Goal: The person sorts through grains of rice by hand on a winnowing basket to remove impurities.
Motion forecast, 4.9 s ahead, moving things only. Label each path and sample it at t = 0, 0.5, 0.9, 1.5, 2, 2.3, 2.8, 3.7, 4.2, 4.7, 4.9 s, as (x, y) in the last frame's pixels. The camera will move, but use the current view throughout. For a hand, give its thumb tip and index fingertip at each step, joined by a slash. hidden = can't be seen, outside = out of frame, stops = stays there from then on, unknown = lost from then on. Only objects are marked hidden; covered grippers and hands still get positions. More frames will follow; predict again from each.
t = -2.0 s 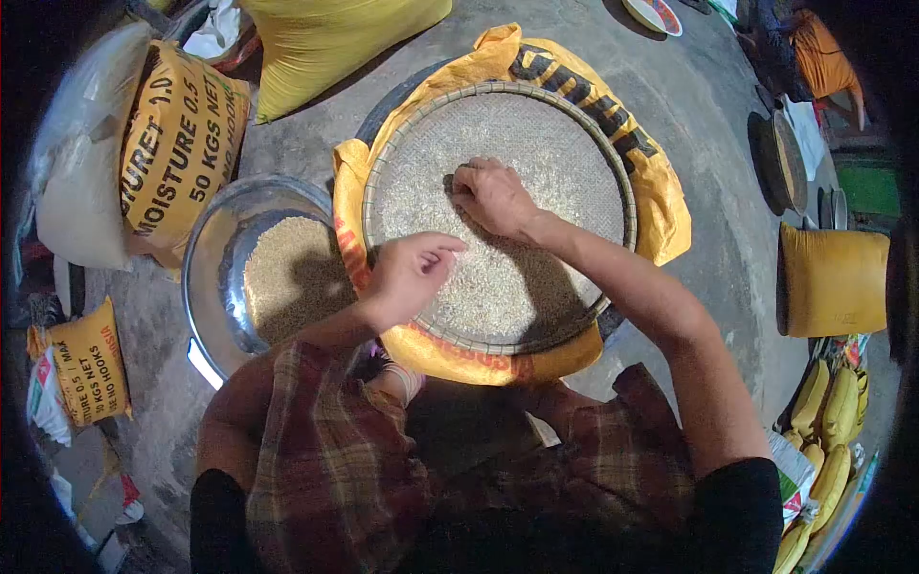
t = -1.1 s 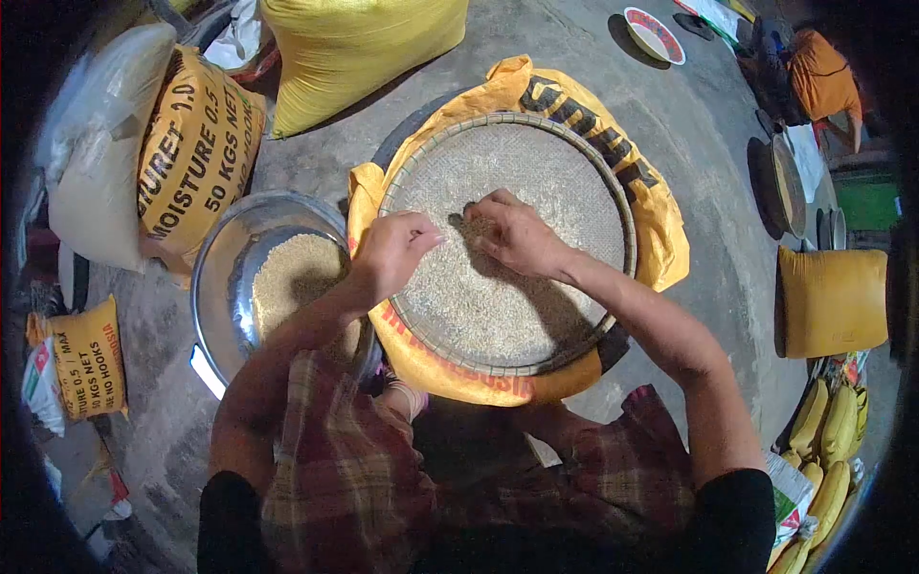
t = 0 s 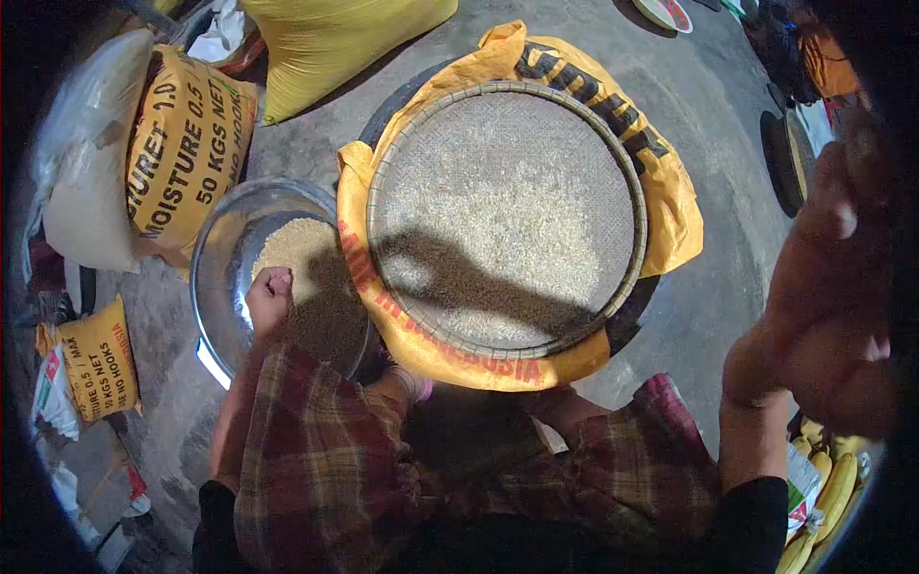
left hand: (286, 276)/(286, 274) (303, 278)/(304, 280) (300, 241)/(299, 239) (503, 207)/(500, 196) (522, 232)/(518, 219) (478, 247)/(492, 220) (502, 249)/(520, 233) (495, 284)/(509, 275) (532, 303)/(526, 297) (507, 271)/(505, 271) (503, 263)/(499, 267)
right hand: (863, 313)/(872, 246) (566, 221)/(567, 214) (573, 212)/(573, 211) (564, 196)/(570, 195) (558, 226)/(547, 212) (592, 255)/(589, 237) (571, 241)/(575, 215) (543, 308)/(530, 296) (543, 300)/(544, 292) (562, 263)/(566, 255) (532, 251)/(531, 240)

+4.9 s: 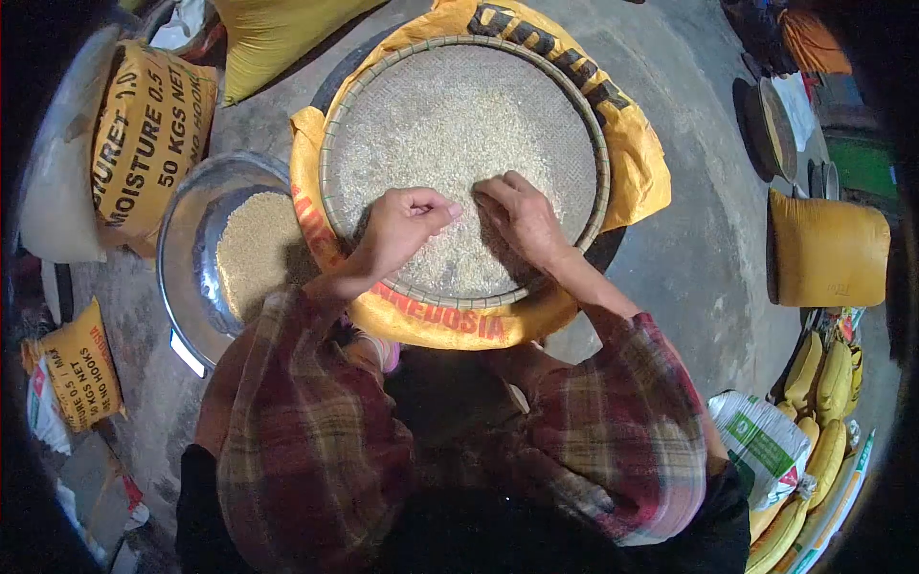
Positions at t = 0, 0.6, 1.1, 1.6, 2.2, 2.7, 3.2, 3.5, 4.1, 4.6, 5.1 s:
left hand: (457, 214)/(453, 220) (432, 209)/(435, 210) (429, 219)/(435, 219) (416, 210)/(435, 219) (361, 173)/(376, 177) (321, 189)/(342, 174) (328, 180)/(309, 142) (354, 203)/(348, 165) (432, 248)/(440, 218) (398, 188)/(396, 157) (353, 208)/(362, 188)
right hand: (487, 202)/(486, 191) (475, 199)/(483, 198) (471, 233)/(477, 224) (520, 188)/(519, 174) (417, 238)/(389, 216) (490, 198)/(485, 165) (446, 183)/(470, 142) (483, 205)/(466, 185) (495, 248)/(470, 221) (509, 141)/(507, 113) (563, 201)/(558, 183)

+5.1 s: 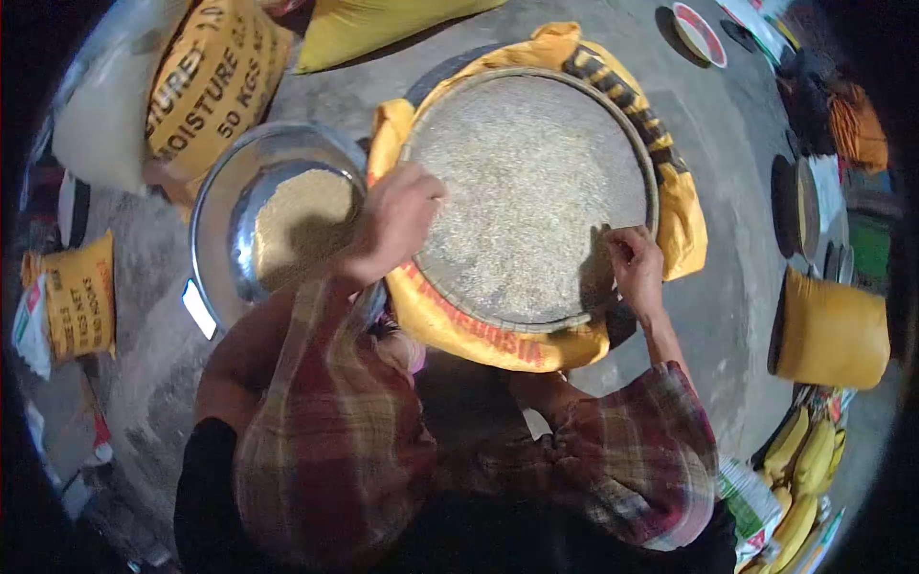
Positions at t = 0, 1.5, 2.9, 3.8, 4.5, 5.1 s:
round woven bamboo winnowing basket with rice: (527, 199) (526, 215) (516, 227) (525, 233) (547, 185) (527, 214)
left hand: (428, 212)/(442, 195) (405, 159)/(411, 152) (376, 177)/(395, 165) (378, 204)/(386, 195) (362, 217)/(367, 191) (373, 207)/(375, 189)
right hand: (614, 248)/(613, 231) (666, 240)/(661, 251) (661, 242)/(654, 243) (671, 246)/(664, 251) (709, 253)/(689, 249) (683, 245)/(670, 239)

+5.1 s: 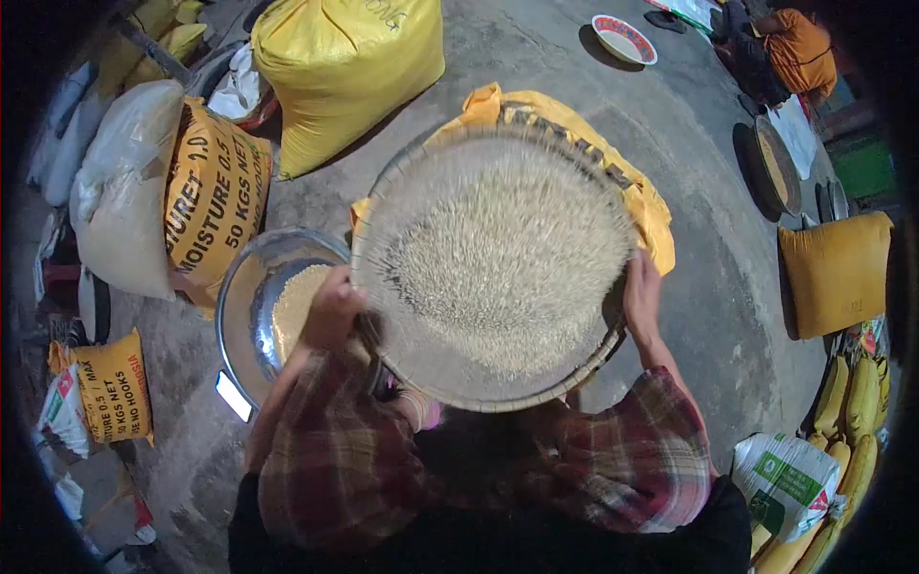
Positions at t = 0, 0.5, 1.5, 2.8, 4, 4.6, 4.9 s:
round woven bamboo winnowing basket with rice: (494, 268) (501, 290) (506, 278) (510, 285) (507, 284) (503, 268) (490, 261)
left hand: (359, 292)/(359, 276) (372, 316)/(373, 302) (378, 289)/(382, 278) (381, 283)/(383, 276) (376, 306)/(376, 295) (372, 308)/(375, 290) (366, 292)/(368, 279)
right hand: (638, 253)/(629, 252) (640, 270)/(635, 272) (641, 264)/(635, 263) (651, 271)/(645, 271) (645, 266)/(642, 264) (643, 252)/(644, 249) (627, 242)/(626, 236)

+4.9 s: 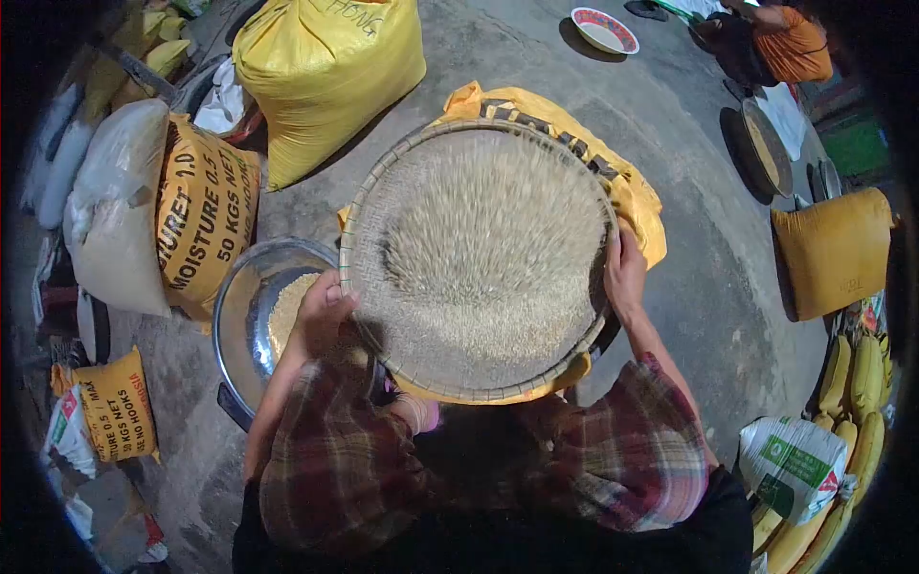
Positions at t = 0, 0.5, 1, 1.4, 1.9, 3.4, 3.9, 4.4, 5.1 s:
round woven bamboo winnowing basket with rice: (478, 260) (495, 240) (501, 248) (490, 268) (488, 259) stops
left hand: (356, 298)/(358, 285) (355, 300)/(353, 283) (355, 319)/(353, 300) (369, 298)/(361, 299) (377, 273)/(373, 273) (257, 420)/(242, 426) (264, 418)/(252, 421) (238, 351)/(232, 342) (481, 351)/(483, 340)
right hand: (616, 232)/(615, 227) (650, 232)/(649, 224) (659, 249)/(657, 239) (617, 240)/(624, 244) (605, 238)/(607, 240) (528, 259)/(524, 254) (559, 263)/(554, 259) (534, 276)/(532, 273) (504, 352)/(501, 345)

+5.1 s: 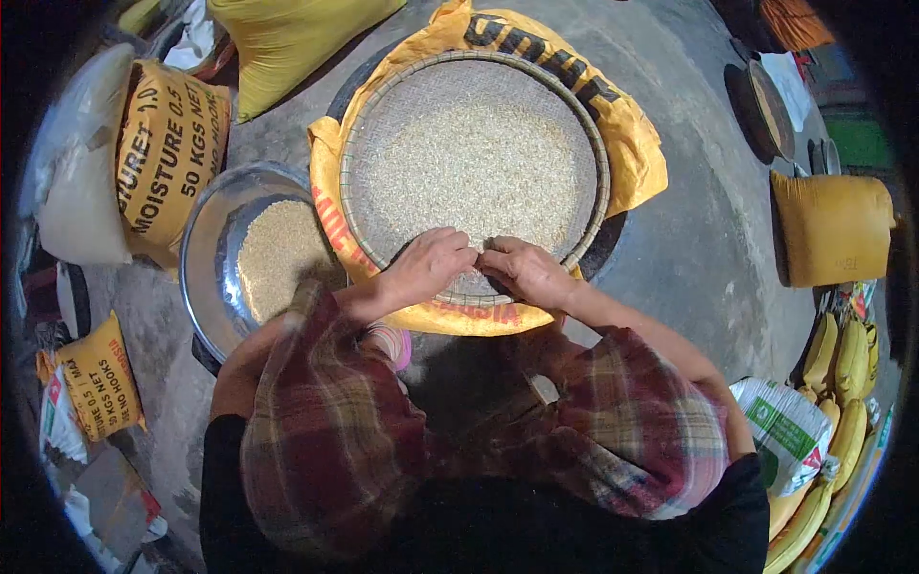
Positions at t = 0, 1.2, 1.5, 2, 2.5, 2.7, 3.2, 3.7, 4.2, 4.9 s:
left hand: (465, 274)/(467, 262) (526, 106)/(516, 103) (509, 95)/(503, 98) (502, 107)/(495, 104) (497, 76)/(497, 75) (477, 76)/(479, 77) (495, 95)/(488, 94) (490, 98)/(489, 96) (475, 109)/(468, 105) (500, 96)/(493, 95)
right hand: (491, 275)/(488, 267) (556, 120)/(560, 120) (535, 117)/(540, 115) (514, 113)/(520, 109) (520, 105)/(522, 98) (513, 106)/(517, 101) (539, 100)/(542, 109) (523, 110)/(527, 106) (514, 110)/(523, 105) (539, 116)/(548, 120)

